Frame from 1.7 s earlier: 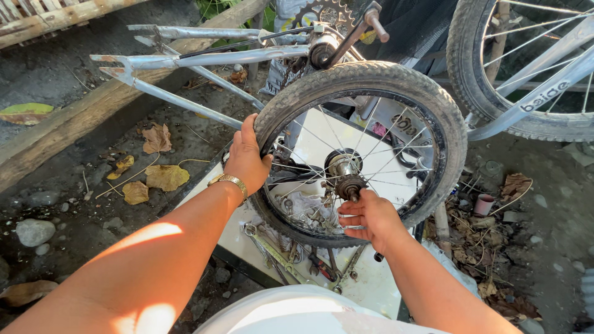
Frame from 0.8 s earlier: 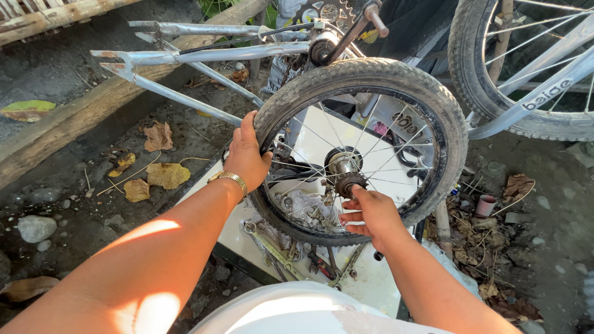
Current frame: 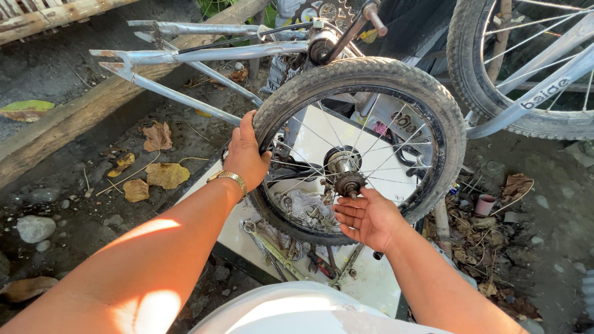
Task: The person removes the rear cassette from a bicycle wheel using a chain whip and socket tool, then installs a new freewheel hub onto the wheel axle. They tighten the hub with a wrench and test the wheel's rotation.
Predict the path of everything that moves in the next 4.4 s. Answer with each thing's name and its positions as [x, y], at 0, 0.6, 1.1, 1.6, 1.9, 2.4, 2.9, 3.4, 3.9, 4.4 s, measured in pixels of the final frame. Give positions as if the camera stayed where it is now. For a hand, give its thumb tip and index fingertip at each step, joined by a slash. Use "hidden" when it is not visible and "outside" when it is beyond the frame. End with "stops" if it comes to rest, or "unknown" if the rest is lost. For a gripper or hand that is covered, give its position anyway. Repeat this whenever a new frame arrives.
right hand: [357, 186]/[341, 201] [365, 188]/[346, 202] [360, 191]/[345, 202] [358, 193]/[345, 200] [352, 188]/[354, 202] [356, 185]/[355, 203] [358, 183]/[350, 201] [362, 183]/[352, 202] [359, 180]/[348, 200] [361, 184]/[345, 199]

